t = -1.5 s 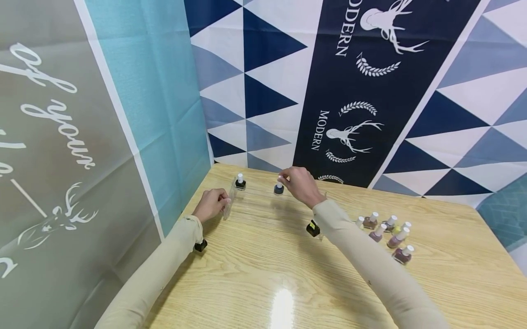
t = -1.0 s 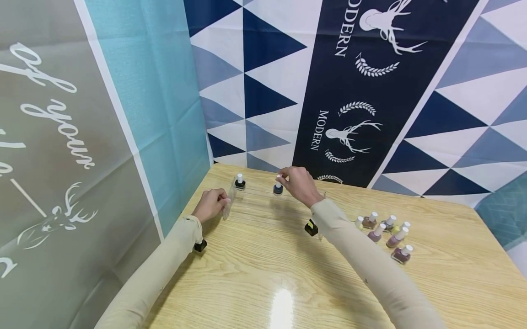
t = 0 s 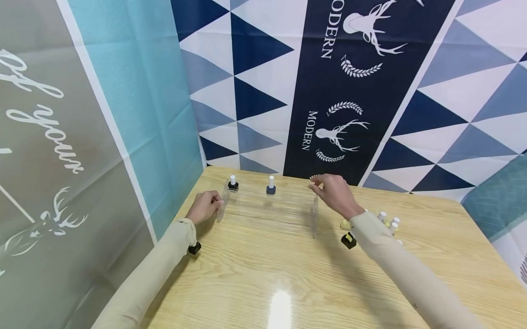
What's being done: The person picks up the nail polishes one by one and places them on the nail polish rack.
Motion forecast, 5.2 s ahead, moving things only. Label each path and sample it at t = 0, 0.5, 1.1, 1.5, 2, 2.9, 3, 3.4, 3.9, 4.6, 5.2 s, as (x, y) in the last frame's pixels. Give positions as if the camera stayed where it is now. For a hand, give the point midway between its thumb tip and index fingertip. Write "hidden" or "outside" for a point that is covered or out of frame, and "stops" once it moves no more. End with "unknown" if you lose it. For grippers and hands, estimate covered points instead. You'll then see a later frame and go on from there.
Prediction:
right hand: (318, 185) (336, 194) (361, 207) (375, 217) (378, 222) (380, 223) (380, 224) (383, 224) (383, 225) (379, 222) (374, 217)

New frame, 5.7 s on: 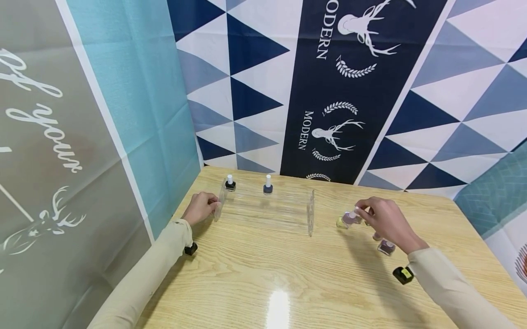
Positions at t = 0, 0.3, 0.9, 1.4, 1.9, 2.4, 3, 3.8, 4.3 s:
light purple nail polish bottle: (350, 218) (346, 213) (340, 207) (334, 202) (329, 198) (322, 192) (313, 189) (306, 188) (304, 190)
right hand: (365, 211) (362, 206) (354, 200) (349, 195) (343, 189) (335, 184) (326, 180) (317, 180) (316, 181)

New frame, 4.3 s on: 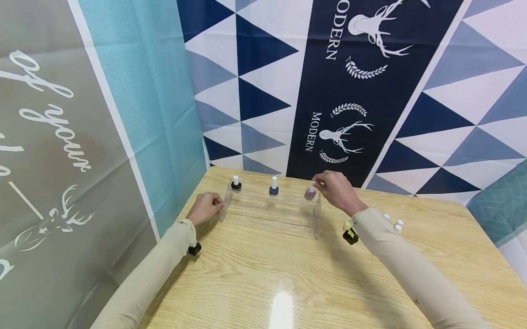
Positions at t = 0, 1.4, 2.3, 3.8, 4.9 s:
right hand: (323, 183) (318, 184) (353, 196) (410, 240) (410, 245)

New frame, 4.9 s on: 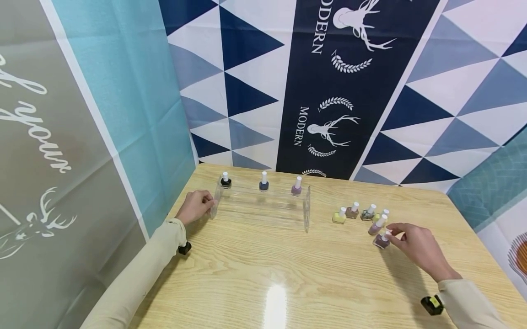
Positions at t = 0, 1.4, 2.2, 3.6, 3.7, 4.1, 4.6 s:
dark mauve nail polish bottle: (383, 239) (383, 237) (376, 234) (361, 229) (359, 228) (354, 225) (349, 219)
right hand: (396, 234) (396, 233) (391, 230) (374, 223) (373, 222) (367, 221) (362, 216)

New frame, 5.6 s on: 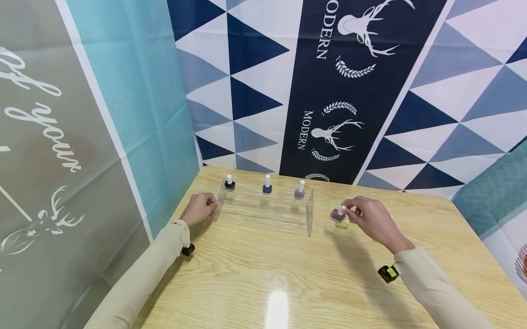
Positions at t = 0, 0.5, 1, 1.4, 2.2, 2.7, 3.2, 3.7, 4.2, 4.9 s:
dark mauve nail polish bottle: (338, 215) (331, 212) (323, 208) (316, 207) (302, 204) (290, 204) (287, 204) (281, 203) (274, 202) (264, 199)
right hand: (351, 210) (343, 206) (335, 203) (328, 202) (312, 198) (302, 198) (297, 199) (291, 197) (284, 197) (273, 195)

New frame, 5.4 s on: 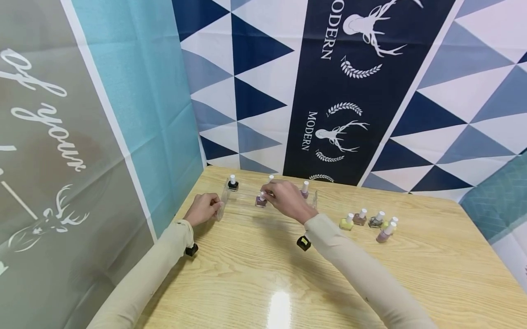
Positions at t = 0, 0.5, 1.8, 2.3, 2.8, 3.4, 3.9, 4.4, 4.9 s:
dark mauve nail polish bottle: (261, 200) (254, 198) (236, 194) (232, 194) stops
right hand: (270, 195) (263, 194) (244, 190) (241, 191) (239, 192) (238, 192) (241, 192) (259, 186) (291, 191)

